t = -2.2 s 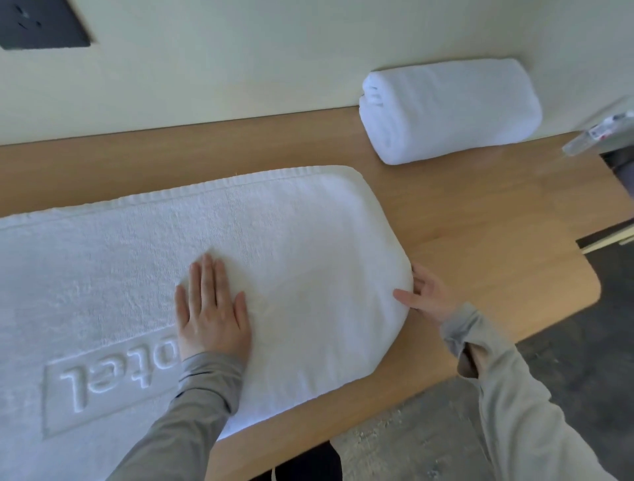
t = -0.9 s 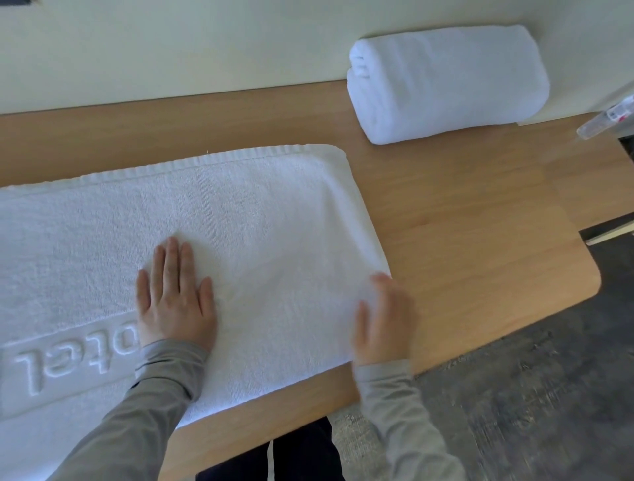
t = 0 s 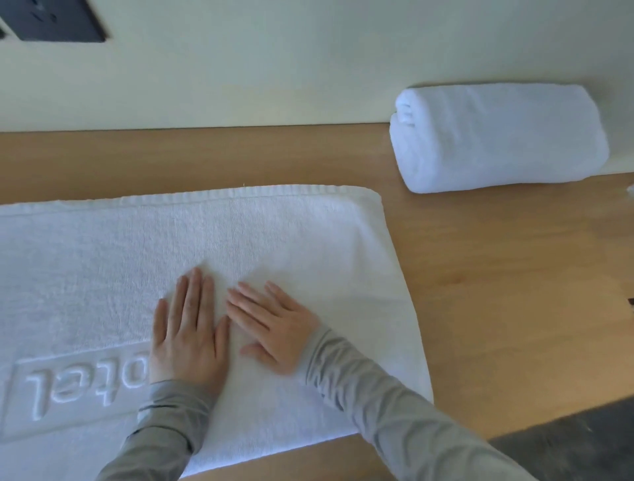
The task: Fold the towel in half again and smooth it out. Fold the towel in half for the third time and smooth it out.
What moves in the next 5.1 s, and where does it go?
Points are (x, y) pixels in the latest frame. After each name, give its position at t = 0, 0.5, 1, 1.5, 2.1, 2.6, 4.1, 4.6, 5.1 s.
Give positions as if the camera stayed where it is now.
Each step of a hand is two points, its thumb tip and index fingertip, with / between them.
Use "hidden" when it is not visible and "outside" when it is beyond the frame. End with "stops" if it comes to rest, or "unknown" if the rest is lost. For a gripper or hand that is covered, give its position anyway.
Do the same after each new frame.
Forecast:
white hotel towel: (149, 327) (144, 322) (143, 324) (136, 325) (124, 332) (163, 323) (35, 384) outside outside
left hand: (220, 316)/(202, 280) (220, 309)/(203, 275) (222, 309)/(204, 273) (220, 310)/(201, 275) (219, 311)/(203, 279) (253, 387)/(191, 440) outside outside outside
right hand: (243, 341)/(234, 302) (326, 220)/(341, 188) (353, 211)/(359, 183) (336, 323)/(346, 287) (381, 311)/(394, 279) (355, 192)/(351, 171) (120, 121)/(75, 78) outside outside

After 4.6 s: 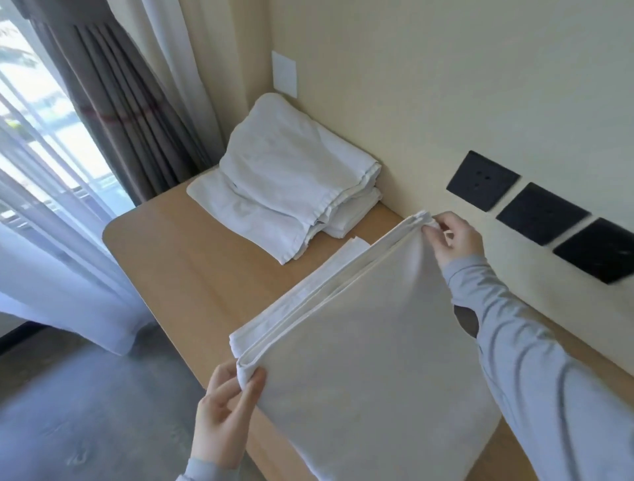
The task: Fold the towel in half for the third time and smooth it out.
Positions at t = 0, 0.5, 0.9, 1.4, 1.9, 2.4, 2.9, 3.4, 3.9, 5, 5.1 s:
white hotel towel: (371, 362) (326, 336) (343, 330) (337, 332) (333, 333) (345, 333) (344, 340) (347, 342) (345, 349) (392, 374) (416, 394)
left hand: (264, 373)/(275, 388) (230, 330)/(224, 312) (271, 312)/(258, 316) (258, 320)/(239, 319) (247, 308)/(241, 306) (299, 320)/(287, 295) (297, 317)/(287, 291) (379, 407)/(354, 376) (380, 425)/(350, 388) (306, 331)/(291, 351) (340, 316)/(320, 332)
right hand: (427, 227)/(427, 226) (356, 241)/(355, 230) (335, 254)/(340, 250) (325, 248)/(338, 233) (333, 231)/(350, 219) (356, 260)/(355, 239) (363, 332)/(366, 303) (374, 404)/(366, 368) (449, 342)/(448, 312) (473, 337)/(486, 348) (517, 386)/(530, 403)

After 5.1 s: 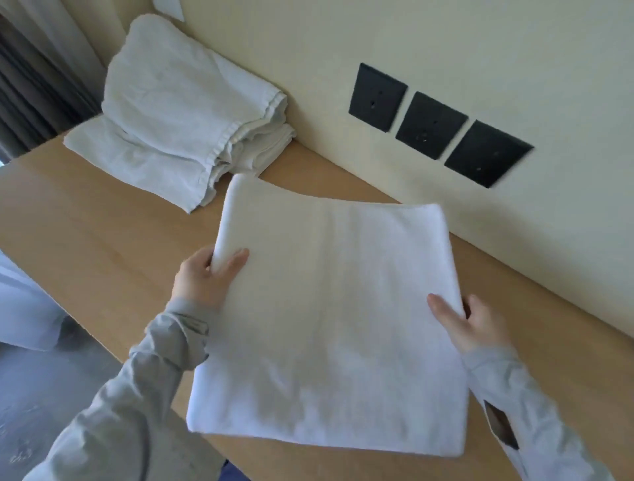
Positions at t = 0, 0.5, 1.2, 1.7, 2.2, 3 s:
white hotel towel: (332, 317) (374, 348) (370, 344) (372, 347) (404, 305) (394, 295)
left hand: (248, 250)/(231, 271) (355, 294)/(346, 254) (282, 397)/(305, 339) (237, 394)/(278, 347) (357, 209)/(339, 220) (361, 211)/(338, 209)
right hand: (427, 297)/(439, 312) (437, 356)/(461, 347) (366, 480)/(403, 423) outside/(424, 460) (524, 323)/(542, 327) (500, 298)/(515, 314)

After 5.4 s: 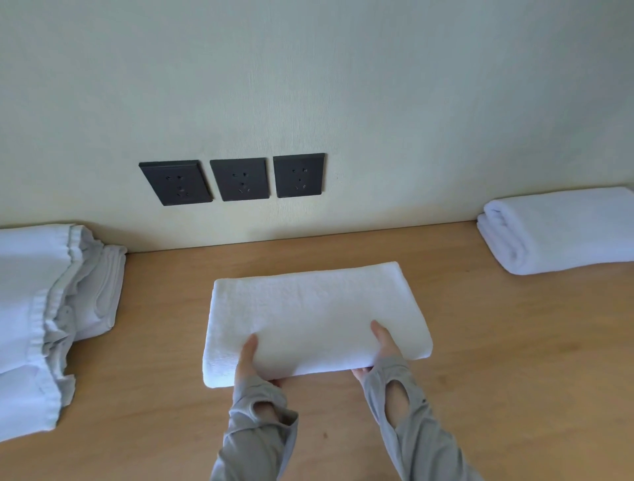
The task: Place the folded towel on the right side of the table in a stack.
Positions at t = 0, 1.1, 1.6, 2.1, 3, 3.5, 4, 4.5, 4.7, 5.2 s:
white hotel towel: (315, 322) (585, 307) outside outside (609, 210) (599, 210) (611, 208) outside (633, 204) outside
left hand: (260, 329)/(260, 346) (496, 293)/(502, 306) unknown

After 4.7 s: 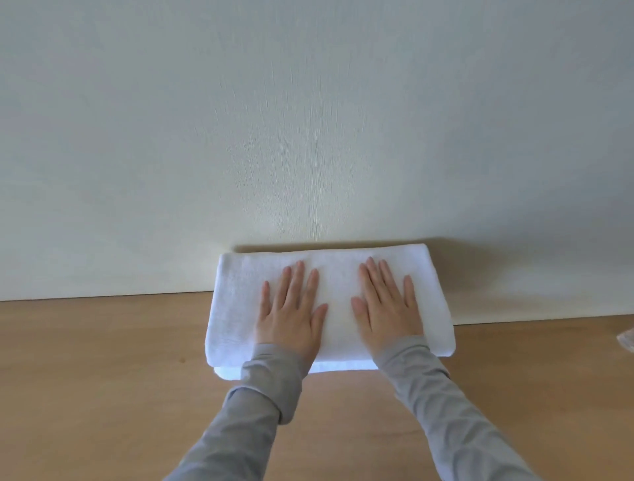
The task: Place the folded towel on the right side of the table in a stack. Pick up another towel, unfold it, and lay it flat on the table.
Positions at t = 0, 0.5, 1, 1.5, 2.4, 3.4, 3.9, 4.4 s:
white hotel towel: (332, 303) (331, 311) (301, 301) stops
left hand: (322, 299)/(311, 262) (305, 286)/(294, 254) (123, 233)/(103, 188) unknown
right hand: (357, 296)/(364, 262) (358, 277)/(364, 250) (228, 198)/(242, 167) unknown

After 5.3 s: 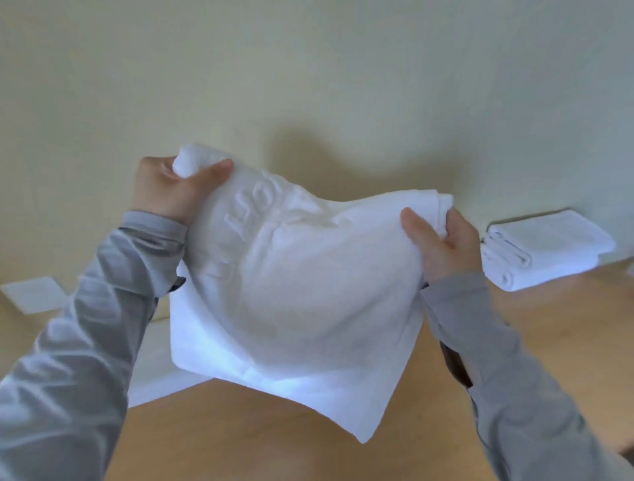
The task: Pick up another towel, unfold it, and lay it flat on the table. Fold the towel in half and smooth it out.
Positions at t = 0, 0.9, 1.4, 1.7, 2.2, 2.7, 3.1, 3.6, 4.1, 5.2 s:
white hotel towel with ribbed hem: (307, 293) (422, 379) (429, 388) (431, 371) (426, 367) (430, 378) (441, 372) (441, 379) (452, 371) (418, 365)
left hand: (229, 158)/(207, 184) (370, 370)/(357, 381) (380, 350)/(369, 374) (367, 347)/(363, 365) (337, 317)/(318, 332) (339, 372)/(307, 390) (377, 376)/(337, 384) (362, 399)/(306, 404) (347, 408)/(310, 414) outside
right hand: (402, 211)/(412, 223) (521, 376)/(525, 395) (466, 345)/(474, 349) (472, 329)/(475, 326) (481, 351)/(497, 344) (549, 349)/(576, 354) (533, 344)/(541, 349) (553, 342)/(564, 337) (501, 360)/(494, 341) outside

